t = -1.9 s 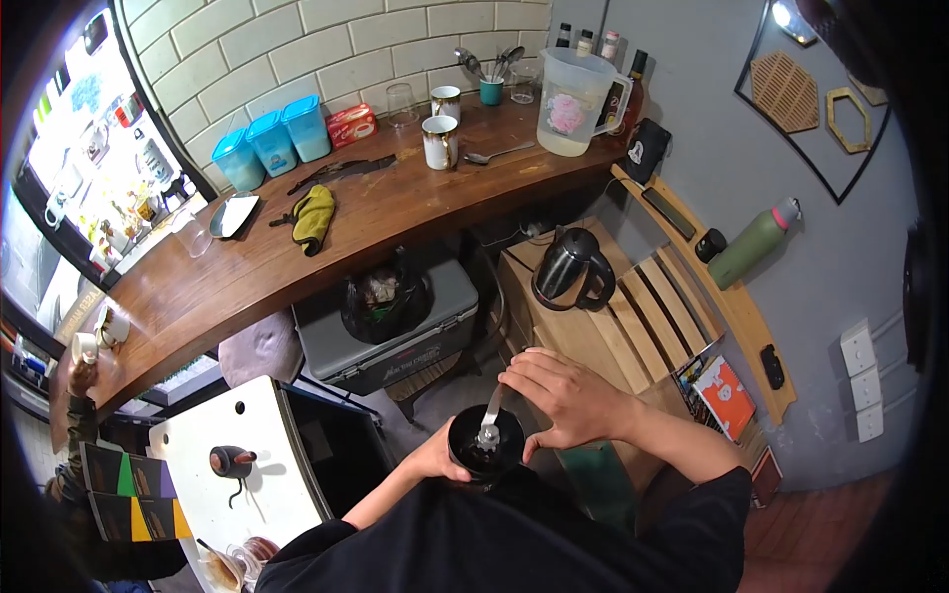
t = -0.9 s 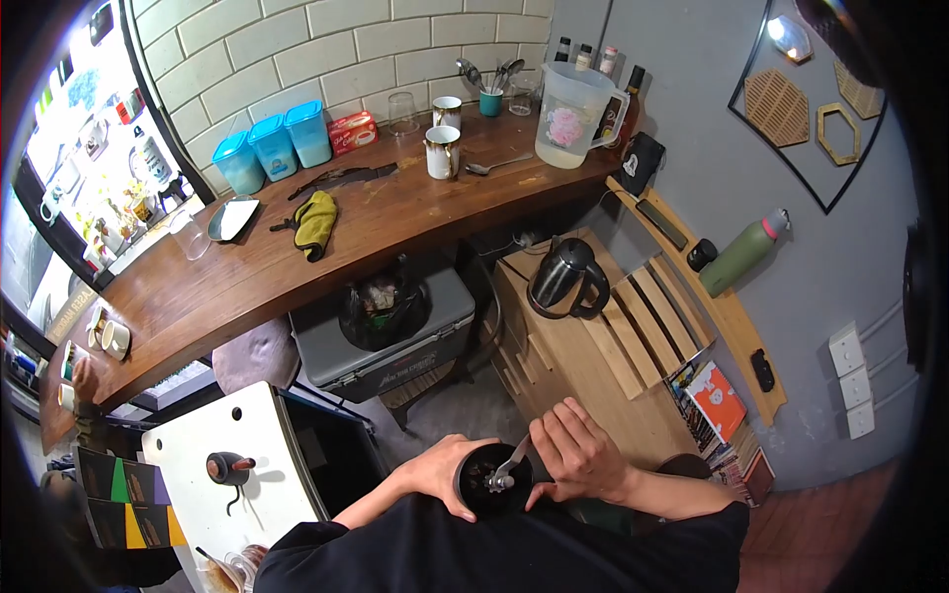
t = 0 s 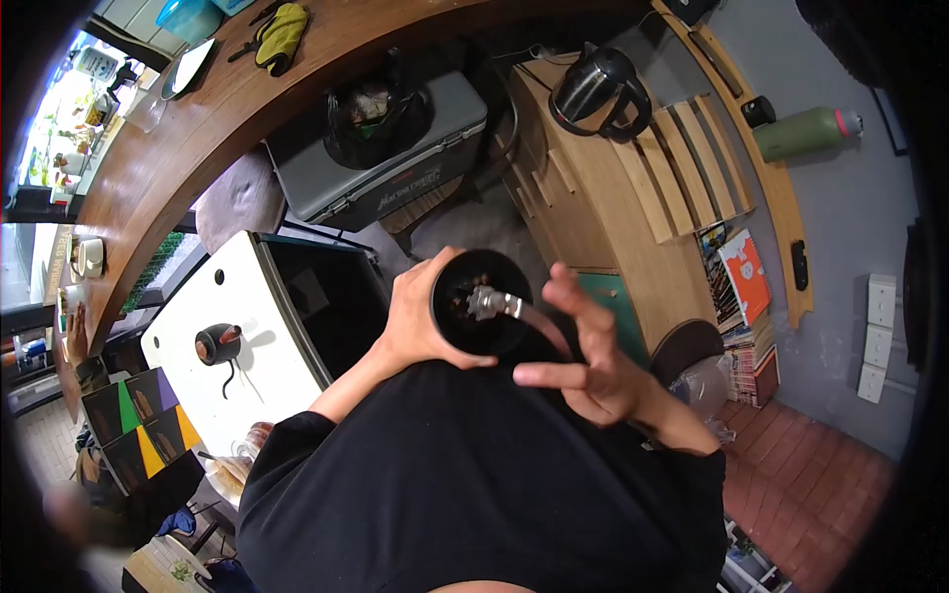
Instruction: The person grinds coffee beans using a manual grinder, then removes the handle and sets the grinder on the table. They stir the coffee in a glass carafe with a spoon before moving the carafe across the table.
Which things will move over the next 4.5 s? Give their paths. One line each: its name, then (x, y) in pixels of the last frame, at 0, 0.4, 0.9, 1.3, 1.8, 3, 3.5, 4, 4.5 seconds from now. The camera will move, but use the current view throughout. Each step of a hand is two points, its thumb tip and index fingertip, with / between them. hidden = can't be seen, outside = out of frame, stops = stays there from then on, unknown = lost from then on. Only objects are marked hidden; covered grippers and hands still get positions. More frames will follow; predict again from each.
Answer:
black manual coffee grinder: (482, 302) (529, 281) (506, 313) (500, 289) (518, 271) (616, 353) (614, 345) (604, 357) (571, 364)
left hand: (491, 357)/(481, 264) (510, 322)/(508, 269) (494, 377)/(514, 294) (491, 336)/(505, 267) (475, 295)/(521, 235) (607, 397)/(610, 314) (621, 384)/(608, 310) (591, 398)/(605, 315) (567, 378)/(558, 296)
right hand: (557, 365)/(516, 385) (456, 421)/(442, 425) (475, 175)/(439, 176) (590, 266)/(563, 250) (625, 293)/(609, 295) (511, 489)/(516, 479) (518, 488)/(495, 481) (554, 483)/(544, 473) (510, 520)/(502, 506)

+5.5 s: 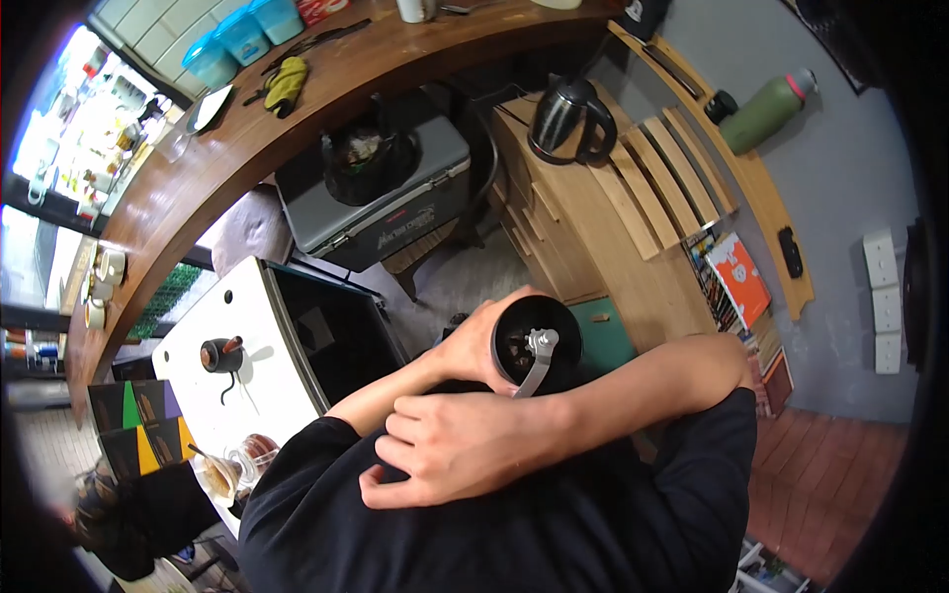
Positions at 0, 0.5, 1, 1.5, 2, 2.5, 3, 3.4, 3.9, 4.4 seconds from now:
black manual coffee grinder: (535, 344) (487, 351) (553, 424) (505, 429) (456, 430) (424, 426) (417, 406) (431, 406) (417, 390) (416, 375)
left hand: (526, 399)/(553, 313) (504, 389)/(509, 314) (558, 449)/(562, 386) (520, 444)/(518, 390) (477, 450)/(469, 387) (454, 449)/(436, 379) (446, 432)/(427, 363) (452, 438)/(441, 360) (443, 419)/(438, 352) (454, 440)/(452, 359)
right hand: (410, 475)/(384, 467) (431, 503)/(392, 507) (502, 544)/(505, 532) (466, 548)/(467, 536) (422, 546)/(421, 535) (423, 553)/(407, 544) (405, 533)/(397, 520) (399, 536)/(376, 523) (369, 523)/(343, 521) (343, 511)/(336, 495)

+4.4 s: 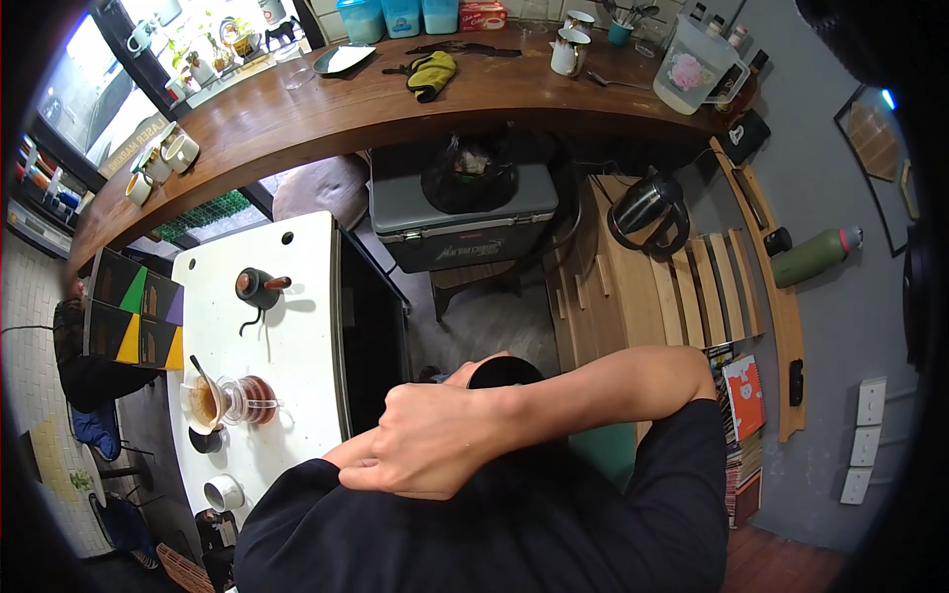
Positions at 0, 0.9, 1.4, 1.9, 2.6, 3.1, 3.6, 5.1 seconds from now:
black manual coffee grinder: (506, 374) (488, 427) (471, 405) (457, 350) (440, 344) (413, 329) (379, 307) (421, 389)
left hand: (507, 444)/(524, 374) (460, 479)/(516, 385) (458, 457)/(480, 361) (462, 410)/(467, 318) (457, 390)/(439, 318) (431, 369)/(420, 311) (401, 343)/(392, 296) (416, 437)/(427, 348)
right hand: (391, 479)/(389, 461) (448, 309)/(445, 302) (557, 422)/(554, 405) (520, 399)/(558, 318) (456, 382)/(511, 315) (428, 360)/(491, 331) (403, 331)/(453, 319) (346, 297)/(332, 300)

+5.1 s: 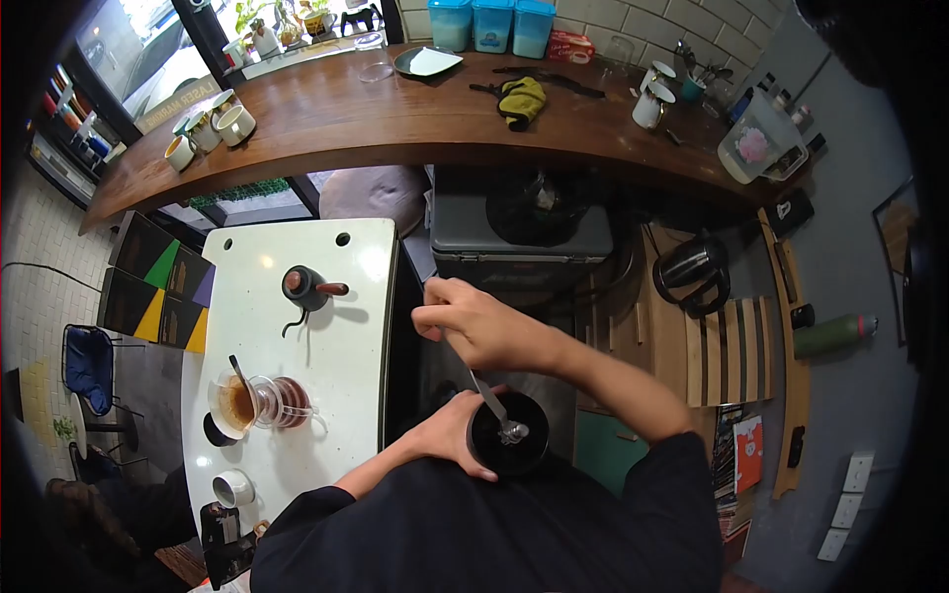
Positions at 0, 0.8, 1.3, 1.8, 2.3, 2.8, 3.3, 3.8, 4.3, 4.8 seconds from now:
black manual coffee grinder: (509, 434) (468, 392) (532, 343) (570, 306) (557, 310) (526, 322) (489, 347) (468, 356) (383, 353) (385, 345)
left hand: (492, 476)/(504, 389) (453, 438)/(482, 361) (520, 406)/(532, 313) (565, 364)/(561, 277) (559, 368)/(544, 295) (523, 373)/(519, 306) (505, 389)/(473, 312) (489, 419)/(459, 340) (381, 375)/(375, 331) (424, 359)/(393, 324)
right hand: (449, 337)/(434, 338) (473, 369)/(443, 287) (575, 331)/(496, 266) (609, 286)/(536, 242) (566, 271)/(530, 231) (539, 305)/(515, 244) (524, 322)/(542, 287) (513, 350)/(443, 338) (491, 377)/(450, 372) (454, 360)/(421, 382)

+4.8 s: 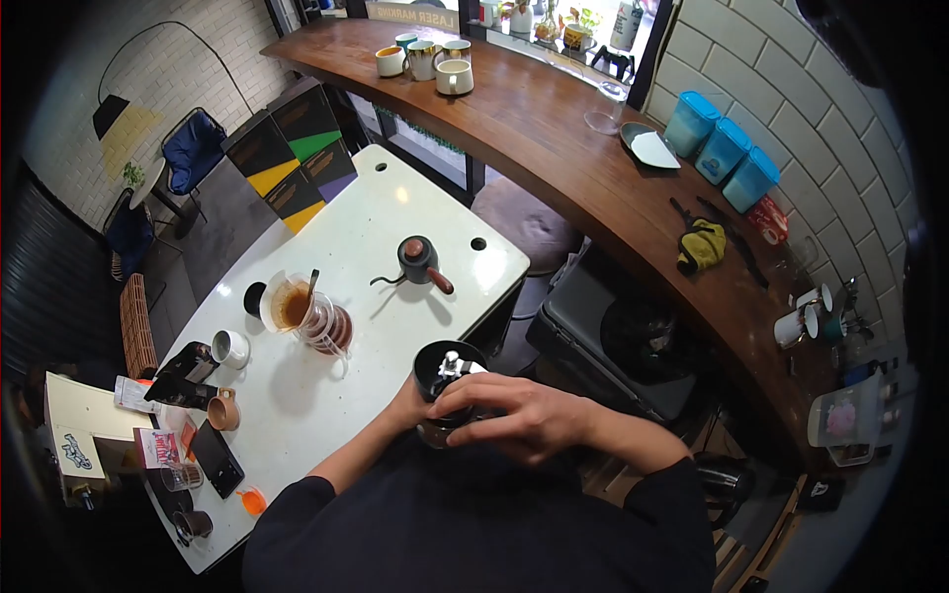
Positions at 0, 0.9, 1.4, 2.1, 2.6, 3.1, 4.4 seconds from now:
black manual coffee grinder: (449, 380) (455, 434) (449, 441) (357, 515) (272, 505) (250, 463) (221, 442)
left hand: (468, 408)/(467, 359) (465, 472)/(458, 397) (473, 477)/(446, 409) (391, 536)/(345, 491) (300, 529)/(269, 489) (277, 474)/(249, 446) (237, 471)/(235, 404)
right hand: (492, 442)/(455, 443) (532, 388)/(480, 377) (504, 447)/(490, 379) (386, 541)/(351, 478) (290, 522)/(274, 476) (275, 473)/(271, 444) (230, 490)/(228, 493)

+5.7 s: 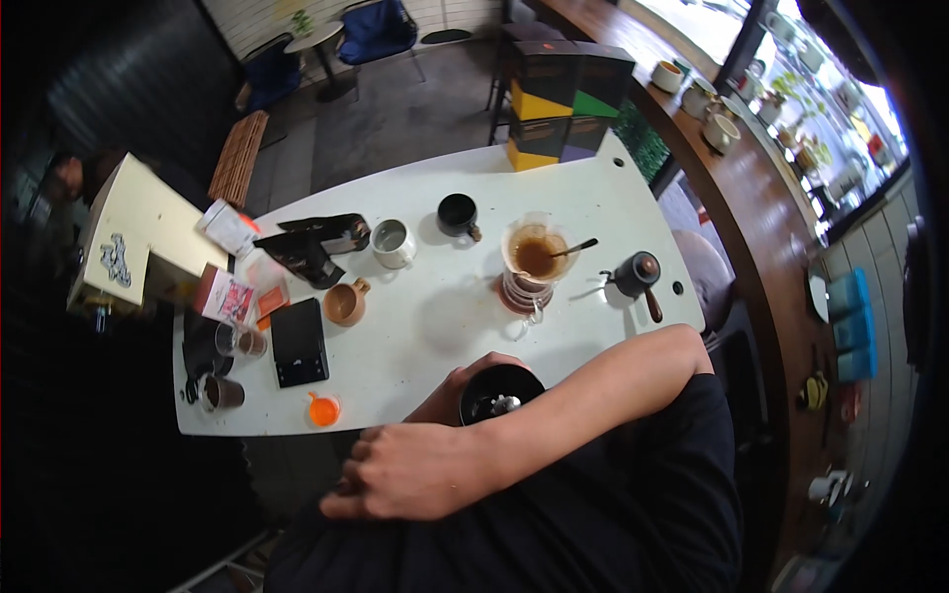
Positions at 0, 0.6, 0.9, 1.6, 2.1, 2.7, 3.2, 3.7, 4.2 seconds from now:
black manual coffee grinder: (500, 397) (535, 415) (507, 471) (493, 432) (513, 410) (527, 412) (529, 409) (533, 414) (564, 431)
left hand: (511, 423)/(520, 367) (504, 439)/(533, 410) (483, 484)/(533, 424) (471, 482)/(511, 402) (473, 408)/(518, 382) (516, 446)/(522, 411) (524, 433)/(524, 388) (517, 460)/(531, 382) (553, 464)/(561, 406)
right hand: (379, 500)/(335, 486) (379, 503)/(344, 491) (385, 442)/(370, 431) (586, 429)/(571, 401) (588, 456)/(564, 439) (572, 488)/(555, 485) (541, 506)/(535, 505) (546, 511)/(536, 513) (520, 536)/(501, 525)

